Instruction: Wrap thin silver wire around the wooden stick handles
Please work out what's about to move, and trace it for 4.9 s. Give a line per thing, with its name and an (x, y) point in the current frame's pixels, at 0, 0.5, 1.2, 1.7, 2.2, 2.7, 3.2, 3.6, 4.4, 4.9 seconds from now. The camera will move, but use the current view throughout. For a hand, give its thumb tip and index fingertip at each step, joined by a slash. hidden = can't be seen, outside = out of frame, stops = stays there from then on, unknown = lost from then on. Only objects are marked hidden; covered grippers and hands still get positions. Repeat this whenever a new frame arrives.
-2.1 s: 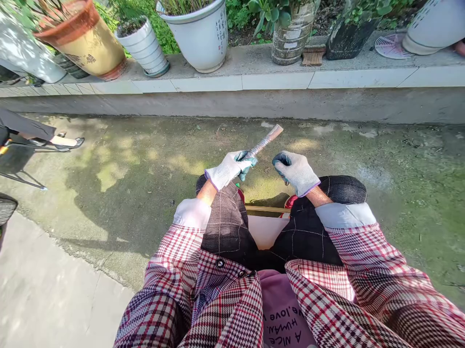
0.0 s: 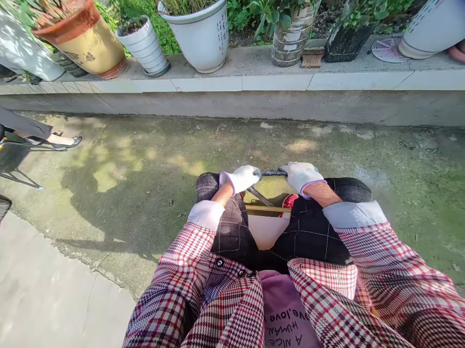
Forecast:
wooden stick with thick silver wire coil: (272, 173) (274, 164) (278, 147) (286, 142) (283, 145) (278, 148) (288, 132) (333, 134) (292, 213) (295, 191)
wooden stick with small silver wire coil: (260, 196) (261, 191) (250, 174) (245, 170) (243, 173) (240, 172) (241, 180) (241, 173) (222, 182) (218, 191)
left hand: (258, 179)/(257, 182) (266, 181)/(267, 184) (260, 156)/(261, 154) (242, 146)/(253, 148) (247, 149)/(246, 151) (237, 145)/(239, 149) (244, 155)/(249, 155) (241, 152)/(245, 147) (201, 151)/(219, 142) (197, 153)/(224, 148)

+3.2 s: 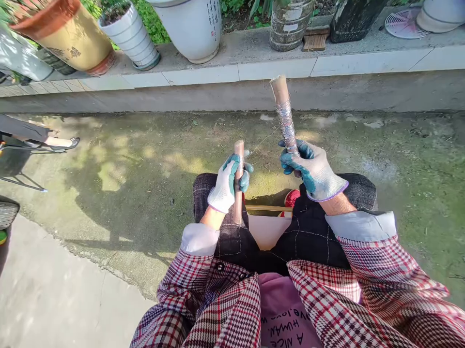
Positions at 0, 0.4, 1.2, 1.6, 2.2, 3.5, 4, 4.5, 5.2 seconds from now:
wooden stick with thick silver wire coil: (288, 129) (340, 131) (293, 219) (296, 197) (309, 144) (264, 152) (254, 158) (263, 155) (263, 167)
wooden stick with small silver wire coil: (238, 182) (236, 180) (213, 192) (208, 205) (240, 187) hidden hidden (258, 191) hidden
left hand: (241, 155)/(246, 155) (234, 156)/(239, 149) (186, 159)/(208, 147) (180, 163)/(212, 154) (242, 164)/(241, 156) (264, 158)/(267, 140) (263, 171)/(266, 162) (263, 176)/(264, 177) unknown
right hand: (283, 156)/(281, 147) (300, 180)/(297, 167) (279, 256)/(266, 246) (288, 230)/(279, 220) (291, 182)/(287, 168) (273, 168)/(272, 164) (262, 173)/(267, 179) (268, 167)/(274, 170) (278, 178)/(276, 180)

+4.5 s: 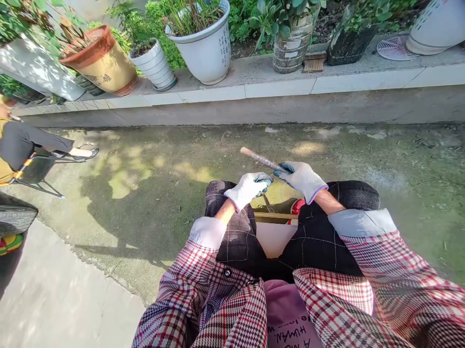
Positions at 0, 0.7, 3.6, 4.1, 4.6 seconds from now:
wooden stick with thick silver wire coil: (268, 163) (269, 174) hidden hidden (277, 187)
right hand: (273, 175)/(279, 178) (283, 185)/(281, 187) unknown

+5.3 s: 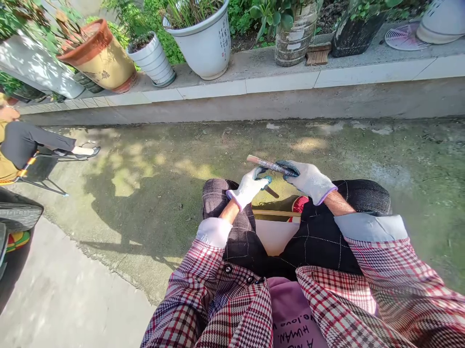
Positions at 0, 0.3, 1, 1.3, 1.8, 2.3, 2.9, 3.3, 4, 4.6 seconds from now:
wooden stick with thick silver wire coil: (274, 167) (263, 165) (265, 179) (262, 176) (258, 177) stops
wooden stick with small silver wire coil: (267, 189) (268, 183) (278, 189) (282, 191) (285, 201) (280, 198) (275, 194) (285, 197) (278, 197) (284, 200)
left hand: (269, 179)/(269, 171) (270, 171)/(269, 170) (276, 183)/(276, 180) (272, 180)/(266, 177) (268, 170)/(267, 173) (270, 174)/(267, 175) (270, 179)/(264, 172) (267, 177)/(264, 173) (269, 176)/(262, 175) (270, 176)/(267, 175)
right hand: (286, 178)/(277, 164) (276, 179)/(269, 168) unknown

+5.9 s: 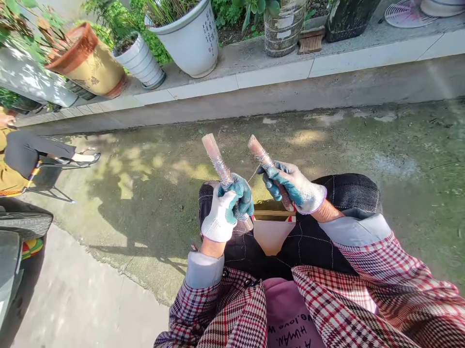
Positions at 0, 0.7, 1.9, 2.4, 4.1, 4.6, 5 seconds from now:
wooden stick with thick silver wire coil: (227, 181) (243, 197) (218, 212) (201, 218) (254, 174) (263, 162) (270, 192)
wooden stick with small silver wire coil: (272, 173) (273, 170) (281, 174) (291, 176) (259, 199) (261, 187) (266, 190)
left hand: (242, 186)/(240, 196) (263, 212)/(256, 220) (232, 214)/(227, 227) (214, 221)/(214, 228) (257, 166)/(263, 171) (259, 181)/(260, 181) (259, 184)/(262, 182)
right hand: (266, 169)/(262, 173) (260, 176)/(269, 172) (264, 175)/(273, 170) (272, 166)/(276, 165) (253, 188)/(259, 187) (275, 175)/(274, 173) (292, 196)/(290, 196)

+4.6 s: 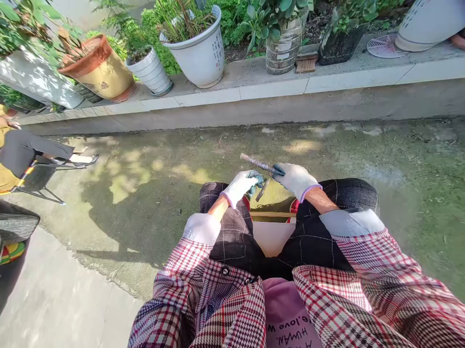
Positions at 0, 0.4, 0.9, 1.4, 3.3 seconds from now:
wooden stick with thick silver wire coil: (264, 166) (271, 194) (270, 171) (274, 193) (263, 169)
wooden stick with small silver wire coil: (262, 189) (267, 192) (273, 197) hidden (269, 194)
left hand: (261, 183)/(262, 183) (261, 186)/(264, 184) (269, 186)/(269, 188) (265, 189)/(267, 191) (262, 176)/(259, 176)
right hand: (276, 178)/(274, 177) (291, 198)/(289, 198) (283, 181)/(281, 179) (285, 179)/(287, 178) (275, 185)/(272, 183)

